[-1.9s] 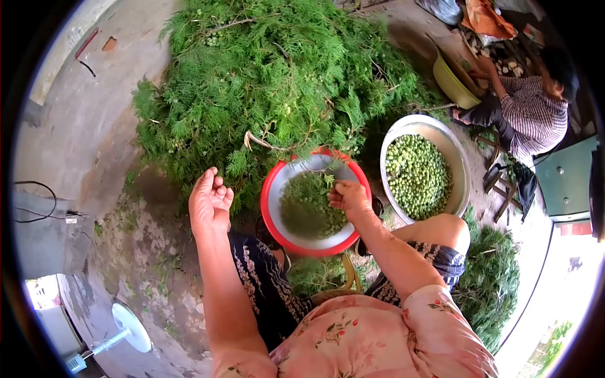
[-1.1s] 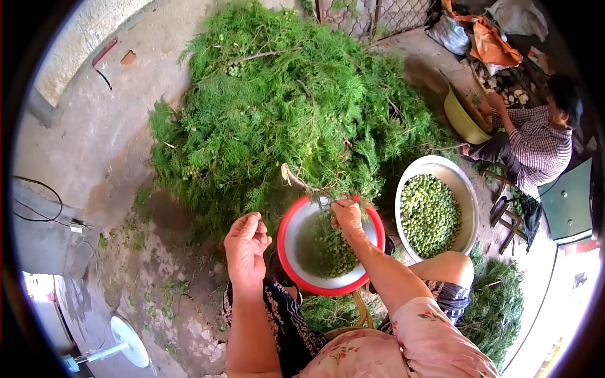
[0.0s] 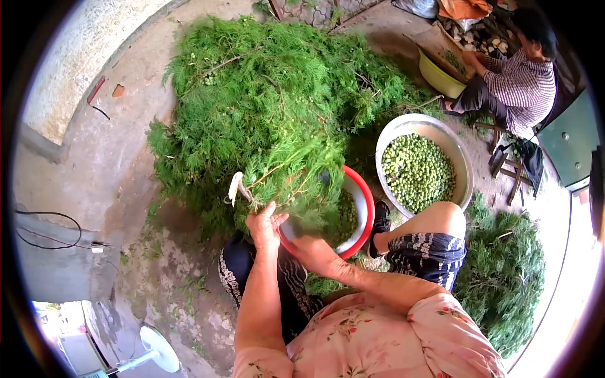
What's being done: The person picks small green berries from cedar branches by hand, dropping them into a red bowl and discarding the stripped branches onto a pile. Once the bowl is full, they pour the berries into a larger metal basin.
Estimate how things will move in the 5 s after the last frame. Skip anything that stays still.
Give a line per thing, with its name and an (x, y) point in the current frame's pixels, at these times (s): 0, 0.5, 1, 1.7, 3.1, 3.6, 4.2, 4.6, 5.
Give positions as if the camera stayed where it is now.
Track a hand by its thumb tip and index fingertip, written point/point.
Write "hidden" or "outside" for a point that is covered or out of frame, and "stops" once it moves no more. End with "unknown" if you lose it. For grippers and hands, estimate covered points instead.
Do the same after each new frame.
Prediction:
cedar branch with pale broken end: (293, 187) (294, 215) (317, 228) (289, 229) (305, 257) (299, 257) (291, 266) (292, 259) (295, 266)
left hand: (271, 201)/(268, 199) (271, 224)/(266, 220) (294, 231)/(289, 225) (263, 227)/(251, 234) (290, 234)/(289, 223) (292, 238)/(276, 217) (280, 231)/(282, 238) (266, 232)/(268, 232) (266, 235)/(271, 236)
right hand: (297, 252)/(292, 243) (315, 236)/(314, 226) (309, 251)/(312, 243) (325, 259)/(327, 258) (304, 241)/(298, 223) (298, 246)/(296, 243) (283, 260)/(286, 259) (317, 200)/(313, 199) (336, 184)/(333, 178)

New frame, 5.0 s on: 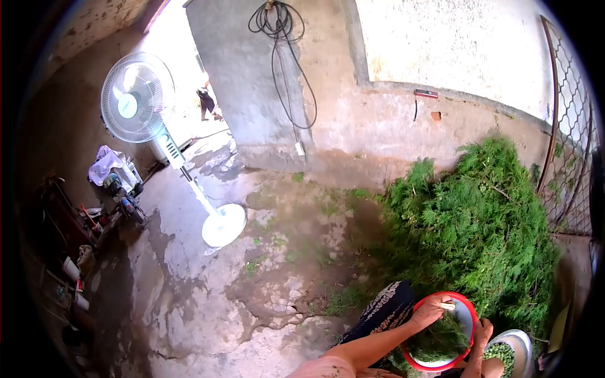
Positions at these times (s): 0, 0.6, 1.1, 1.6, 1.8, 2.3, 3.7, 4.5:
cedar branch with pale broken end: (439, 333) (453, 330) (449, 325) (443, 334) (446, 337) (449, 342) (435, 338) (439, 341)
left hand: (452, 305)/(451, 308) (483, 302)/(482, 304) (465, 298)/(469, 293) (464, 302)/(459, 308) (467, 308)/(463, 310) (452, 323)/(449, 318) (444, 315)/(444, 317) (447, 322)/(440, 325)
right hand: (478, 325)/(480, 321) (460, 322)/(465, 306) (461, 311)/(463, 303) (454, 320)/(458, 312) (461, 317)/(464, 314) (464, 320)/(465, 317) (450, 332)/(458, 311) (458, 331)/(459, 318)

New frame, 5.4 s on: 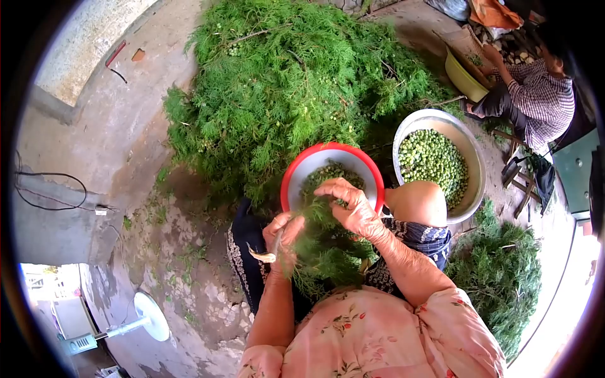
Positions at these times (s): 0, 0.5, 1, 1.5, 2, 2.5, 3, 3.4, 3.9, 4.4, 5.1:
cedar branch with pale broken end: (321, 248) (323, 249) (319, 242) (316, 252) (318, 229) (312, 121) (314, 123) (316, 122) (330, 132) (326, 127) (315, 140)
left hand: (297, 219)/(298, 214) (305, 225)/(300, 224) (288, 218)/(289, 218) (300, 224)/(298, 221) (310, 198)/(303, 203) (307, 90)/(300, 99) (298, 111)/(291, 110) (299, 108)/(290, 111) (324, 112)/(320, 107) (323, 105)/(321, 101) (319, 109)/(315, 106)
right hand: (335, 207)/(317, 192) (343, 180)/(339, 181) (346, 184)/(348, 170) (325, 218)/(317, 202) (327, 191)/(324, 179) (335, 113)/(336, 98) (346, 108)/(339, 99) (348, 99)/(342, 93) (347, 102)/(341, 94) (344, 97)/(337, 91) (340, 104)/(338, 87)

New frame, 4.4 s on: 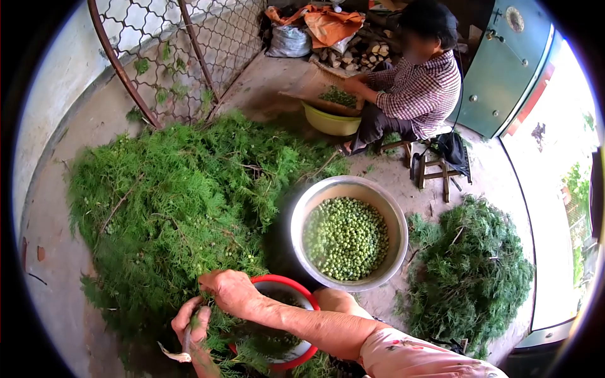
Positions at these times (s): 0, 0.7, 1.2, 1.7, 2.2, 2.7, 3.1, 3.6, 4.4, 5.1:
cedar branch with pale broken end: (222, 331) (222, 347) (192, 376) (193, 371) (189, 351) (188, 299) (188, 289) (192, 274) (207, 268) (203, 291)
left hand: (206, 309)/(201, 302) (205, 319)/(201, 313) (159, 354)/(157, 343) (154, 343)/(155, 333) (157, 339)/(145, 323) (154, 336)/(153, 327) (156, 335)/(152, 327) (159, 337)/(156, 330) (177, 325)/(178, 321) (199, 322)/(196, 315)
right hand: (217, 292)/(208, 288) (220, 293)/(207, 279) (231, 279)/(233, 277) (219, 356)/(193, 338) (210, 343)/(206, 345) (194, 318)/(193, 323) (189, 300)/(188, 306) (192, 284)/(192, 291) (201, 276)/(205, 283) (208, 323)/(199, 320)

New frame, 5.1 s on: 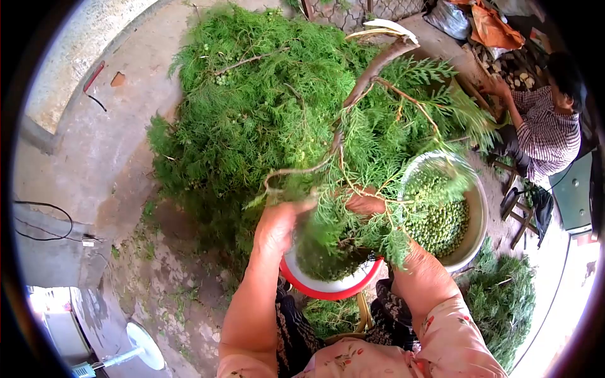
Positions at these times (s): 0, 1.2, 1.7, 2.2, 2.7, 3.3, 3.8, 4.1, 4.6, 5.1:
cedar branch with pale broken end: (354, 165) (370, 162) (373, 159) (363, 166) (362, 168) (372, 168) (368, 163) (370, 165) (373, 167) (374, 169)
left hand: (312, 198)/(308, 190) (295, 194)/(291, 191) (325, 189)/(313, 179) (322, 201)/(307, 185) (324, 196)/(327, 198) (327, 191)/(333, 193) (320, 185)/(316, 184) (333, 195)/(330, 195) (331, 196)/(329, 192) (340, 201)/(344, 207)
right hand: (337, 202)/(318, 195) (344, 164)/(344, 163) (346, 175)/(341, 166) (347, 197)/(331, 180) (336, 166)/(334, 173) (343, 169)/(345, 169) (338, 169)/(344, 165) (339, 170)/(341, 163) (339, 171)/(337, 165) (356, 186)/(339, 167)

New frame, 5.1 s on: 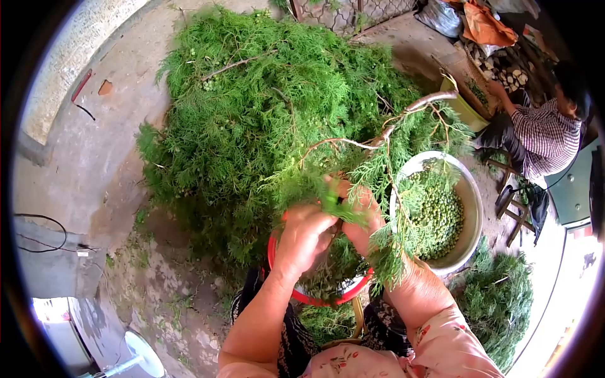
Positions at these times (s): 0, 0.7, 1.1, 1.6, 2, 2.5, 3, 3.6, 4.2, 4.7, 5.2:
cedar branch with pale broken end: (364, 180) (363, 184) (370, 181) (407, 179) (409, 189) (408, 198) (382, 213) (252, 271) (246, 284) (257, 265) (259, 272)
handful of green berries: hidden (324, 242) (326, 237) (285, 249) (295, 246) hidden hidden hidden hidden hidden hidden
left hand: (329, 214)/(334, 220) (330, 220)/(334, 237) (329, 211)/(338, 211) (293, 224)/(294, 240) (293, 221)/(299, 229) (310, 243)/(311, 233) (377, 298)/(350, 262) (289, 302)/(276, 284) (252, 288)/(274, 260) (272, 286)/(290, 261) (284, 291)/(289, 267)
right hand: (346, 198)/(328, 178) (336, 188)/(331, 190) (345, 171)/(341, 175) (403, 142)/(412, 158) (418, 150)/(418, 158) (400, 164)/(399, 171) (343, 212)/(342, 207) (304, 314)/(301, 286) (361, 322)/(360, 319) (345, 274)/(342, 259) (345, 267)/(361, 275)

